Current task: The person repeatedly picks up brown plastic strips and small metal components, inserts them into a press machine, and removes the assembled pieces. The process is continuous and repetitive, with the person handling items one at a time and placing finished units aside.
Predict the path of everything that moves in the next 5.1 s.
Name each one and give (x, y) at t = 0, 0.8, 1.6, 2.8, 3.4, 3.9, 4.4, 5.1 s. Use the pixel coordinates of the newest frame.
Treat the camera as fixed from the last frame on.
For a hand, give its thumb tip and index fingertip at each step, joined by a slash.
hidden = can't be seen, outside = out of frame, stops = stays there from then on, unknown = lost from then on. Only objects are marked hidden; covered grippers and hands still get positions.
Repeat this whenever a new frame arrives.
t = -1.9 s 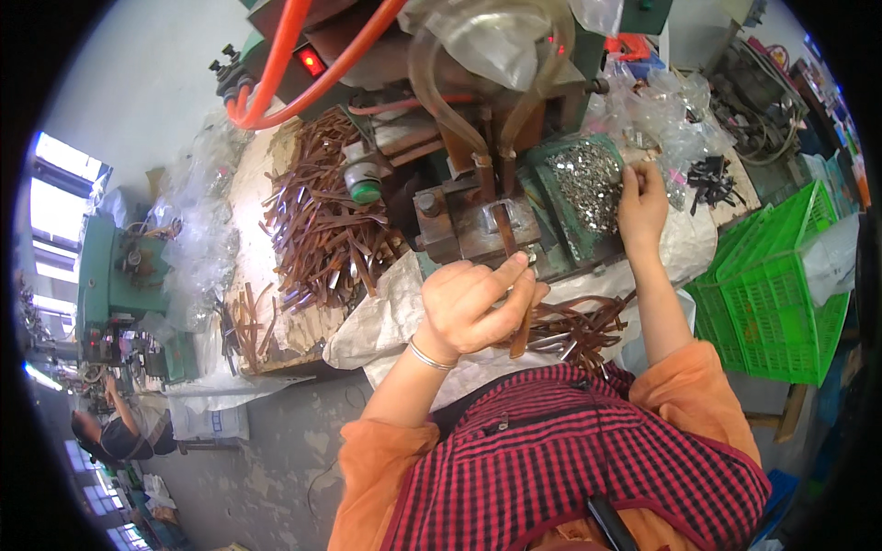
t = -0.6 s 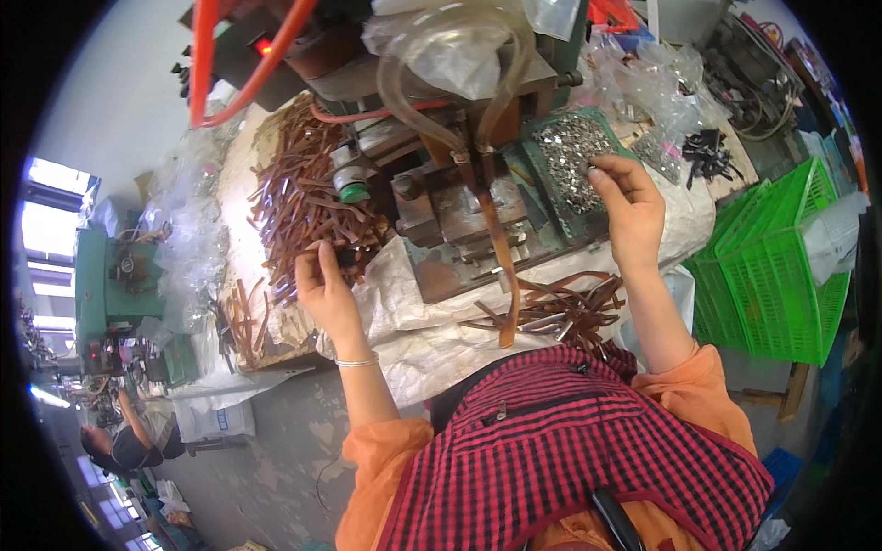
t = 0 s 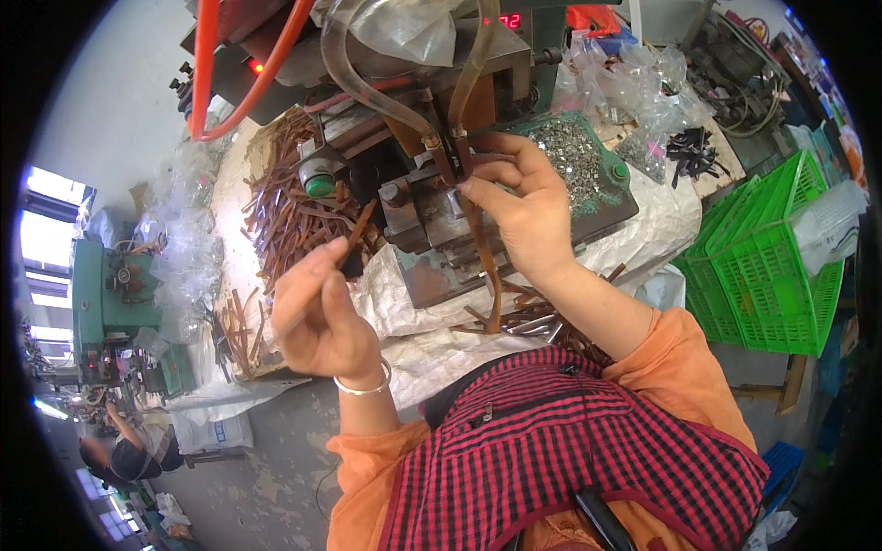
brown plastic strip: (339, 256) (497, 264) (484, 268) hidden hidden hidden hidden hidden
brown plastic strip: hidden hidden hidden hidden hidden hidden (288, 251) (461, 264)
left hand: (338, 262)/(327, 257) (489, 285)/(491, 274) (315, 223)/(315, 213) (501, 260)/(493, 254) (369, 316)/(364, 310) (327, 252)/(314, 255) (305, 255)/(300, 245) (467, 277)/(459, 273)
right hand: (471, 181)/(479, 145) (549, 173)/(543, 158) (610, 185)/(608, 176) (550, 175)/(547, 153) (560, 165)/(562, 154) (575, 155)/(573, 145) (536, 186)/(531, 167) (490, 202)/(483, 156)

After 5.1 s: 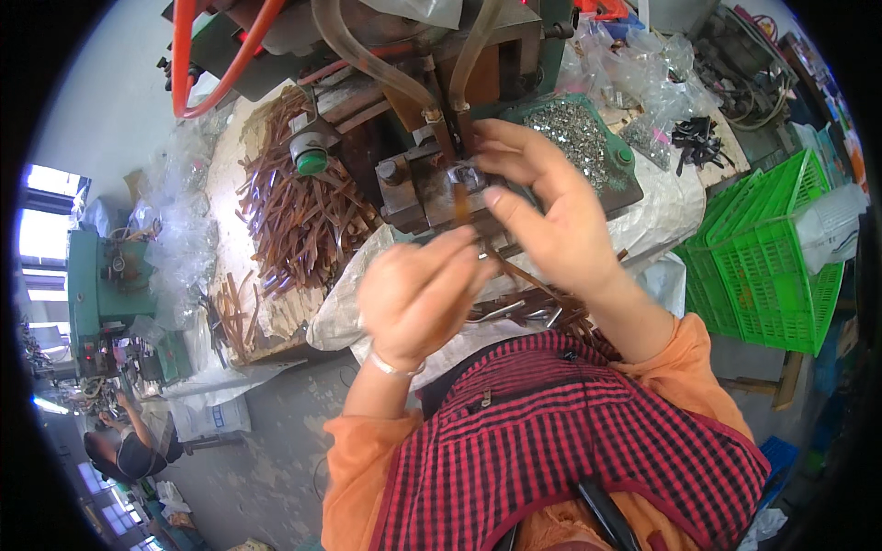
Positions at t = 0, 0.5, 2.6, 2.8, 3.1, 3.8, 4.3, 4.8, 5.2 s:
brown plastic strip: (466, 245) (490, 253) hidden hidden hidden hidden hidden hidden hidden
brown plastic strip: hidden hidden (482, 228) (501, 225) (500, 234) (501, 232) (501, 234) (497, 240) (497, 240)
left hand: (471, 259)/(464, 254) (506, 251)/(505, 245) (508, 240)/(485, 240) (522, 240)/(506, 233) (529, 248)/(510, 241) (533, 242)/(511, 236) (531, 241)/(513, 237) (343, 203)/(339, 201) (321, 209)/(316, 211)
right hand: (497, 183)/(492, 136) (555, 156)/(555, 143) (574, 158)/(569, 125) (601, 147)/(603, 134) (601, 133)/(604, 122) (603, 135)/(602, 120) (604, 129)/(601, 117) (585, 134)/(581, 122) (591, 137)/(590, 123)

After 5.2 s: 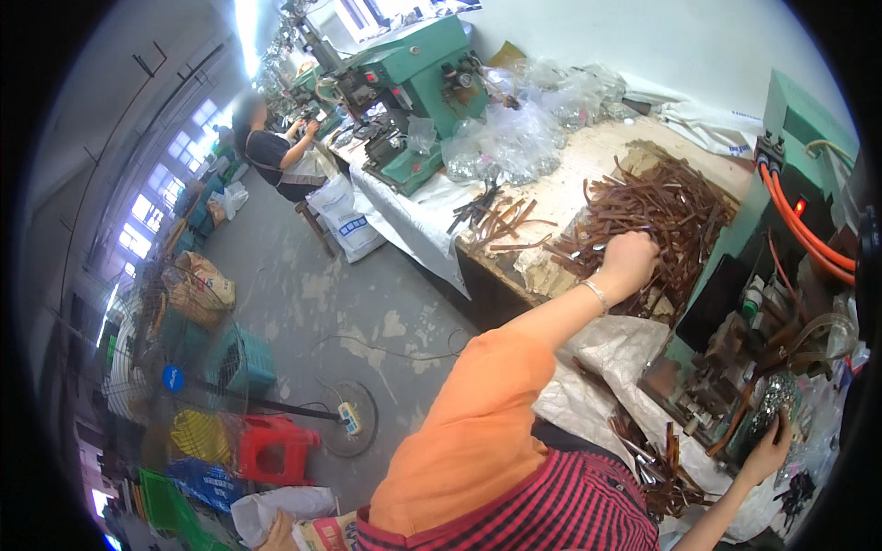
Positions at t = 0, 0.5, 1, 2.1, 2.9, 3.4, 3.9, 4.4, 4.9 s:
brown plastic strip: hidden (660, 282) (746, 306) (736, 412) (736, 412) (736, 412) hidden hidden hidden
brown plastic strip: hidden hidden hidden hidden hidden (670, 285) (736, 419) stops
left hand: (653, 263)/(648, 259) (651, 273)/(658, 267) (756, 308)/(756, 322) (662, 291)/(657, 280) (628, 219)/(625, 216) (679, 287)/(677, 283) (729, 423)/(740, 417) (727, 428)/(733, 419) (605, 238)/(597, 231)
right hand: (778, 423)/(785, 414) (761, 375)/(777, 365) (754, 391)/(779, 369) (776, 432)/(780, 425) (765, 448)/(773, 438) (756, 375)/(776, 366) (763, 424)/(780, 413) (775, 423)/(778, 418) (779, 427)/(785, 418)

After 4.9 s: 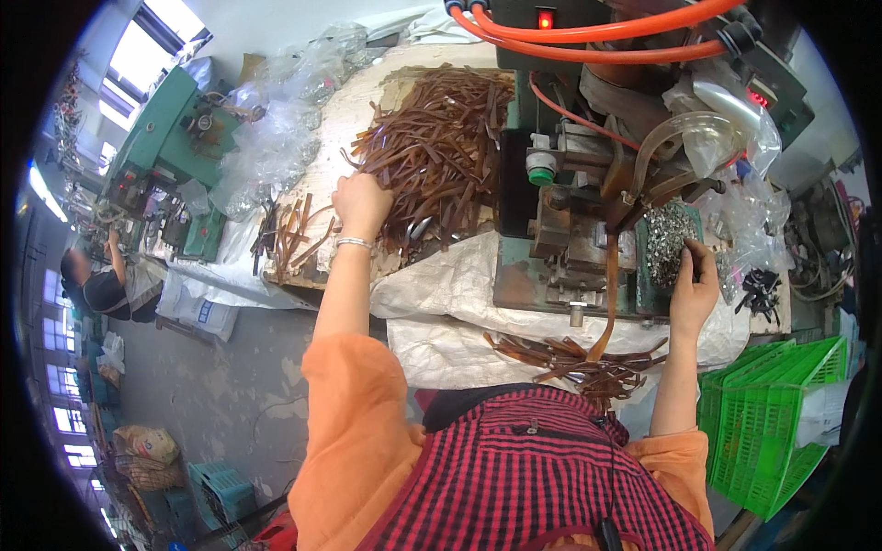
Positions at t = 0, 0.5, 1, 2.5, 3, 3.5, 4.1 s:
brown plastic strip: hidden hidden (395, 208) (637, 270) (637, 270) (637, 270) hidden
left hand: (384, 192)/(373, 191) (384, 172)/(378, 164) (429, 190)/(433, 197) (426, 182)/(406, 179) (389, 159)/(382, 160) (448, 166)/(436, 163) (604, 233)/(591, 221)
right hand: (689, 254)/(690, 242) (681, 257)/(681, 245) (623, 227)/(638, 202) (685, 233)/(686, 222) (680, 232)/(680, 221) (661, 219)/(671, 195) (650, 254)/(664, 214)

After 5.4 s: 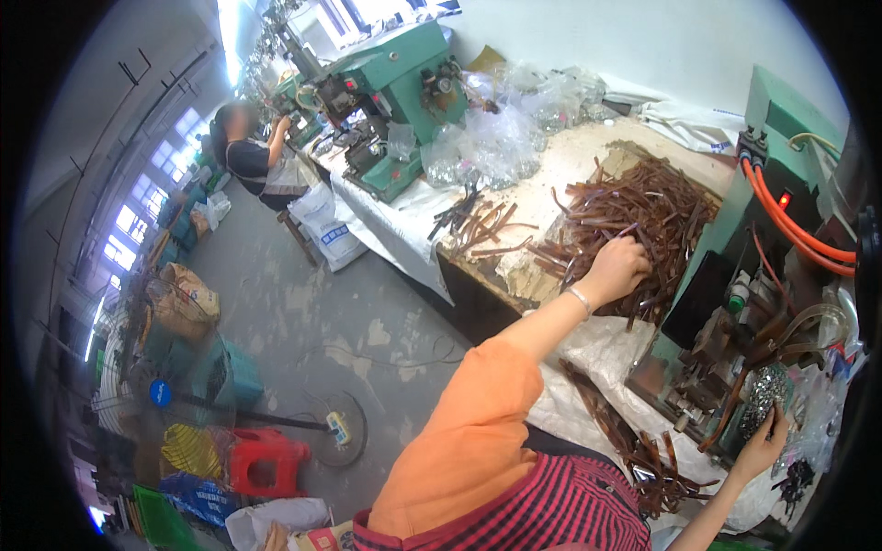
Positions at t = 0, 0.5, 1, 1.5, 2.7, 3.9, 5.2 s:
brown plastic strip: hidden hidden (653, 296) (717, 419) (720, 416) (720, 416) hidden
brown plastic strip: hidden hidden hidden hidden hidden (765, 302) (750, 419)
left hand: (639, 276)/(645, 273) (622, 261)/(619, 255) (660, 296)/(660, 277) (702, 436)/(716, 438) (600, 247)/(600, 247) (729, 293)/(729, 284) (581, 232)/(598, 225)
right hand: (773, 414)/(777, 404) (762, 438)/(768, 430) (746, 370)/(763, 356) (751, 414)/(768, 396) (768, 406)/(773, 397) (748, 368)/(764, 353) (772, 416)/(774, 412)

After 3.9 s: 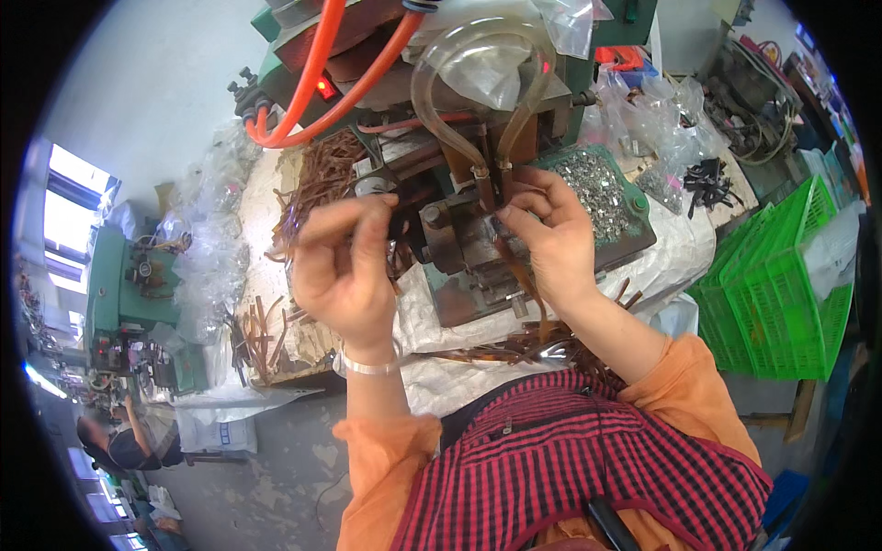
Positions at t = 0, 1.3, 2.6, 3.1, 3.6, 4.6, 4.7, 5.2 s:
brown plastic strip: (361, 220) (522, 295) stops
brown plastic strip: hidden hidden (327, 277) (516, 289) (535, 288) (519, 284) stops
brown plastic strip: hidden hidden hidden hidden hidden (302, 281) (306, 272) (352, 276)
left hand: (367, 226)/(356, 220) (301, 270)/(305, 250) (371, 242)/(359, 236) (519, 283)/(520, 279) (500, 299)/(500, 282) (324, 269)/(326, 267) (323, 268)/(325, 264) (360, 268)/(353, 261)
right hand: (506, 214)/(513, 179) (607, 185)/(606, 179) (507, 214)/(517, 177) (596, 209)/(599, 198) (598, 192)/(604, 179) (630, 210)/(628, 202) (617, 208)/(616, 199) (507, 212)/(519, 175)

